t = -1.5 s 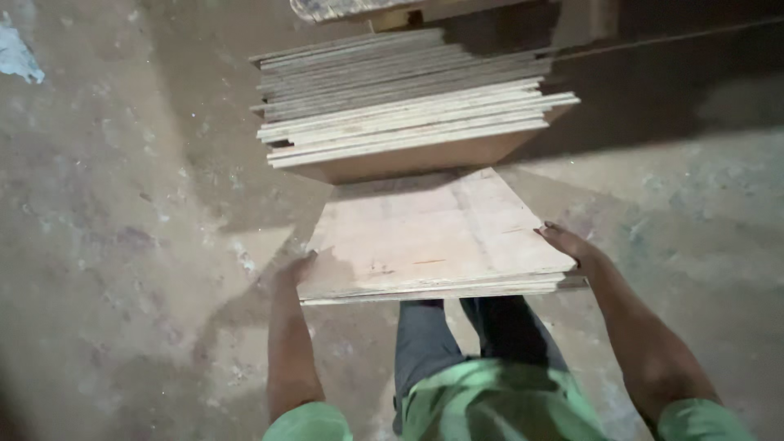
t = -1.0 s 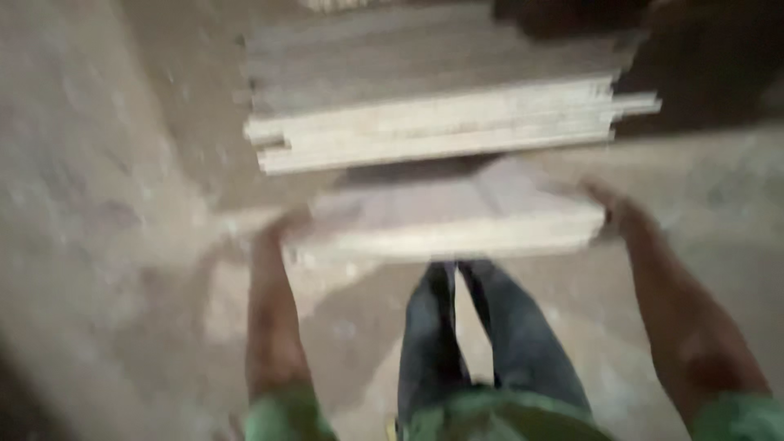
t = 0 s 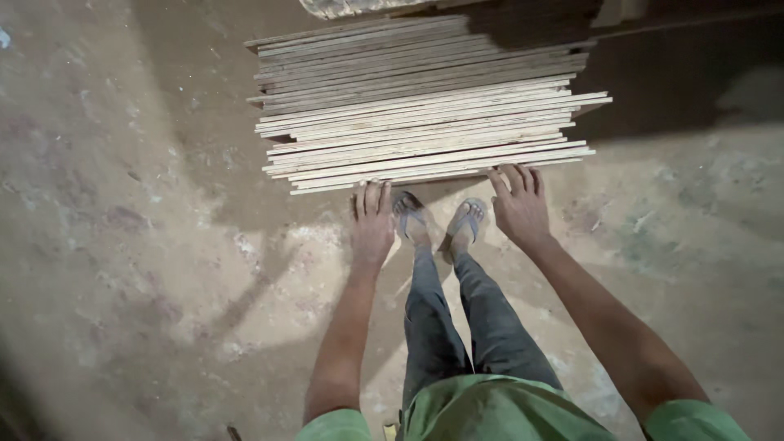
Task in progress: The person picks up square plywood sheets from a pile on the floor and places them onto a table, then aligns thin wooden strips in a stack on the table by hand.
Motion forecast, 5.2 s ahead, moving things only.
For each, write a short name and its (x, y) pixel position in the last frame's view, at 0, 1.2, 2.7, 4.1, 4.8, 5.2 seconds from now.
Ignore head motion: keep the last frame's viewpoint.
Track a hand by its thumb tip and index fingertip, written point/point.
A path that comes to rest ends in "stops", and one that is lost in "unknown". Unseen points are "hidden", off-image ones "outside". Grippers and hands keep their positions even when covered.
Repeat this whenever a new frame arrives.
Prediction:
brown plywood sheet with a knot and handwritten number: (436, 179) (443, 228) hidden hidden hidden hidden
pale square plywood sheet: hidden (443, 167) (435, 247) hidden hidden hidden
plywood sheet with a blue-green stripe: hidden hidden (440, 168) (442, 193) (435, 238) (433, 233)
left hand: (389, 211)/(386, 182) (399, 265)/(397, 251) (422, 285)/(416, 268) (423, 306)/(421, 291) (328, 289)/(308, 299) (339, 297)/(346, 302)
right hand: (494, 199)/(490, 169) (476, 198)/(486, 164) (483, 247)/(481, 214) (484, 204)/(484, 186) (481, 284)/(470, 275) (511, 265)/(496, 256)

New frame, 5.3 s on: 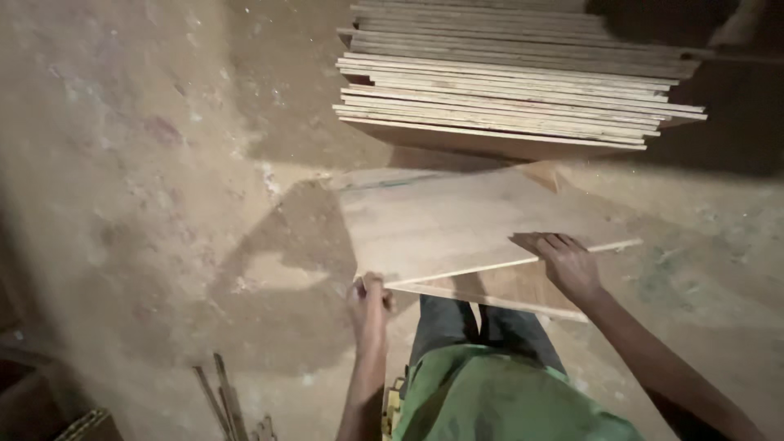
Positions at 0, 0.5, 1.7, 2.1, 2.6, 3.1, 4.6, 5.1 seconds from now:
plywood sheet with a blue-green stripe: (459, 223) (400, 210) (470, 216) (463, 224) (462, 281) hidden hidden hidden
brown plywood sheet with black writing: (490, 143) (490, 143) (490, 143) (484, 152) (465, 209) (464, 214) (458, 264) (484, 263)
plywood sheet with pale and orange faces: hidden hidden hidden hidden (481, 137) (481, 137) (461, 192) (454, 211)
left hand: (374, 275)/(380, 283) (450, 264)/(441, 266) (454, 259)/(455, 232) (447, 267)/(449, 245) (449, 285)/(446, 274) (418, 271)/(415, 263) (413, 279)/(410, 270) (309, 189)/(293, 167)
right hand: (549, 253)/(536, 242) (503, 239)/(496, 217) (515, 180)/(521, 143) (521, 180)/(520, 154) (493, 277)/(490, 265) (491, 260)/(488, 242) (479, 231)/(468, 217) (538, 256)/(528, 230)

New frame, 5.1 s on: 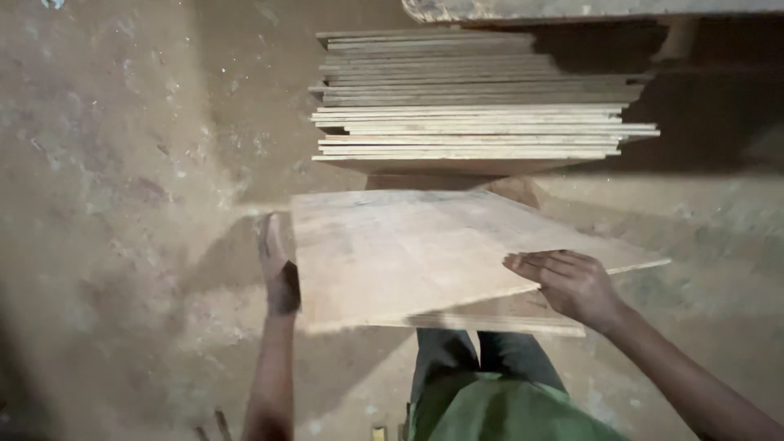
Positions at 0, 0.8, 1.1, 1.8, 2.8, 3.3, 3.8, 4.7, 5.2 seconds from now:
plywood sheet with pale and orange faces: (441, 251) (455, 226) (458, 243) (457, 305) (462, 285) (462, 285) (462, 285) hidden hidden
pale plywood sheet with dark markings: (458, 165) (458, 165) (461, 172) (443, 234) (475, 164) (482, 124) (460, 223) (454, 246) hidden
tan plywood sheet with printed markings: hidden hidden hidden (467, 163) (467, 163) (467, 163) (467, 163) (473, 176) (455, 232)
left hand: (298, 246)/(280, 228) (488, 262)/(489, 252) (481, 293)/(483, 276) (416, 322)/(413, 312) (347, 168)/(328, 160) (364, 96)/(326, 95) (484, 244)/(483, 231) (445, 293)/(439, 275) (431, 325)/(427, 314)
right hand: (528, 288)/(514, 264) (536, 189)/(519, 167) (489, 195)/(482, 170) (462, 275)/(444, 260) (600, 156)/(612, 143) (638, 87)/(636, 75) (643, 274)/(653, 257) (498, 203)/(490, 178) (489, 291)/(481, 280)

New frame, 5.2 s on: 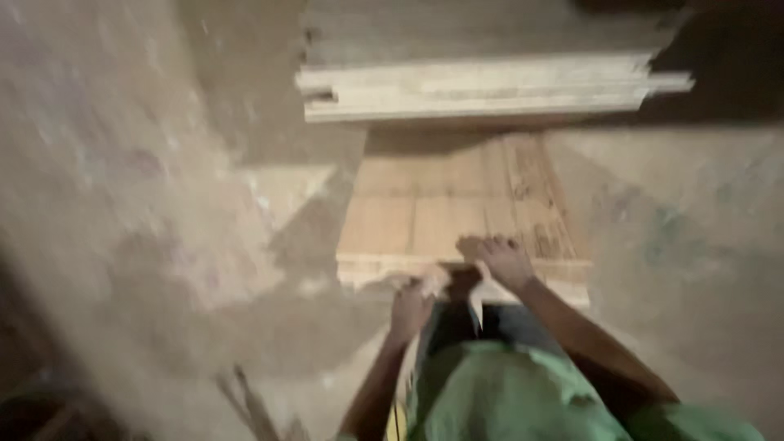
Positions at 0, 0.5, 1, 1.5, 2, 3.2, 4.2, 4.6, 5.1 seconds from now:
brown plywood sheet with a knot and handwritten number: hidden hidden (485, 227) (476, 151) (476, 151) (485, 216) (466, 243) stops
pale square plywood sheet: hidden hidden hidden hidden hidden (490, 142) (492, 205) (527, 213) (562, 213)
tan plywood sheet with printed markings: (459, 198) (455, 210) (472, 182) hidden hidden hidden hidden hidden hidden
left hand: (433, 293)/(429, 282) (418, 291)/(402, 284) (427, 214)/(402, 208) (453, 215)/(441, 195) (467, 177)/(455, 125) (468, 176)/(455, 130) (468, 225)/(478, 213) (408, 240)/(413, 221) (322, 209)/(302, 193)
right hand: (493, 259)/(485, 249) (509, 296)/(503, 283) (555, 294)/(548, 277) (582, 304)/(582, 290) (585, 263)/(592, 239) (574, 280)/(589, 254) (591, 297)/(600, 279) (649, 211)/(660, 180) (529, 220)/(538, 204)

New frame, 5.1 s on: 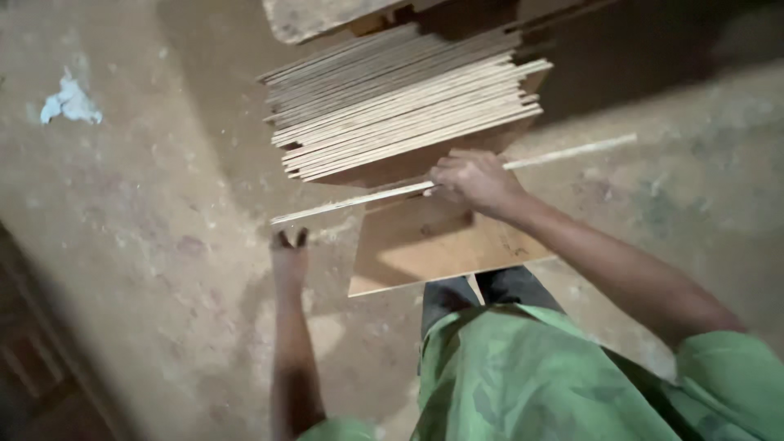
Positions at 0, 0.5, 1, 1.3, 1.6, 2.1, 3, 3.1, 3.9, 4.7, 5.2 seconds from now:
brown plywood sheet with a knot and handwritten number: (441, 243) (441, 243) (420, 227) (411, 205) (411, 205) (411, 205) (449, 94) (448, 107) (421, 133) (442, 120) (439, 113)
pale square plywood sheet: (453, 181) (428, 187) (414, 168) (414, 168) (414, 168) (414, 168) (414, 168) (414, 168) (406, 176) (415, 171) hidden
left hand: (308, 236)/(292, 227) (405, 321)/(393, 306) (415, 282)/(412, 282) (412, 262)/(408, 253) (413, 250)/(411, 238) (392, 258)/(390, 245) (452, 192)/(444, 161) (453, 195)/(446, 165) (451, 196)/(442, 169) (453, 188)/(443, 162) (449, 184)/(441, 158)
right hand: (435, 194)/(439, 180) (409, 201)/(395, 191) (481, 265)/(469, 248) (530, 285)/(526, 260) (532, 276)/(527, 257) (527, 264)/(527, 251) (544, 160)/(543, 140) (543, 163)/(541, 146) (524, 166)/(532, 138) (535, 142)/(545, 113) (538, 147)/(544, 130)

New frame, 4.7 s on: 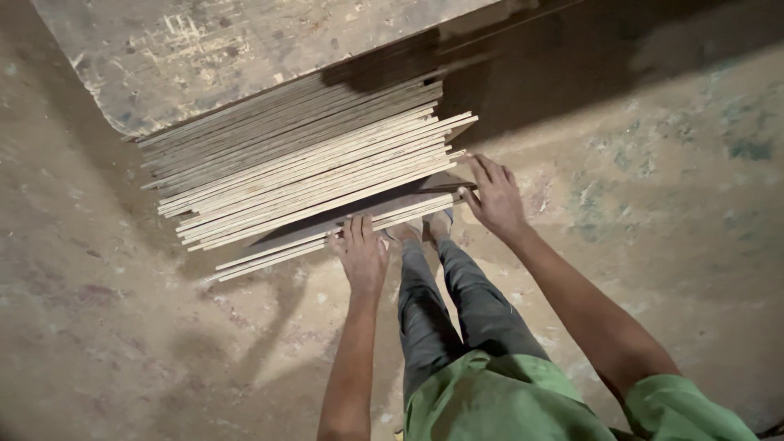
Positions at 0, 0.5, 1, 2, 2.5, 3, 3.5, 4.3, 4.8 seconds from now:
brown plywood sheet with a knot and handwritten number: (341, 241) (334, 240) (328, 249) (336, 258) (326, 267) (329, 272) (325, 270) (322, 268) (312, 263)
plywood sheet with a blue-green stripe: (328, 206) (332, 220) (329, 231) hidden hidden hidden hidden hidden hidden
left hand: (381, 240)/(367, 215) (376, 239)/(364, 212) (376, 238)/(360, 210) (375, 247)/(361, 219) (378, 246)/(356, 212) (380, 235)/(352, 209) (370, 224)/(355, 210) (372, 223)/(343, 202) (368, 220)/(347, 199)
right hand: (463, 192)/(472, 161) (467, 198)/(472, 180) (444, 195)/(446, 168) (458, 196)/(462, 176) (438, 208)/(442, 189) (456, 173)/(456, 148) (448, 184)/(449, 162) (433, 185)/(431, 153) (438, 197)/(443, 179)

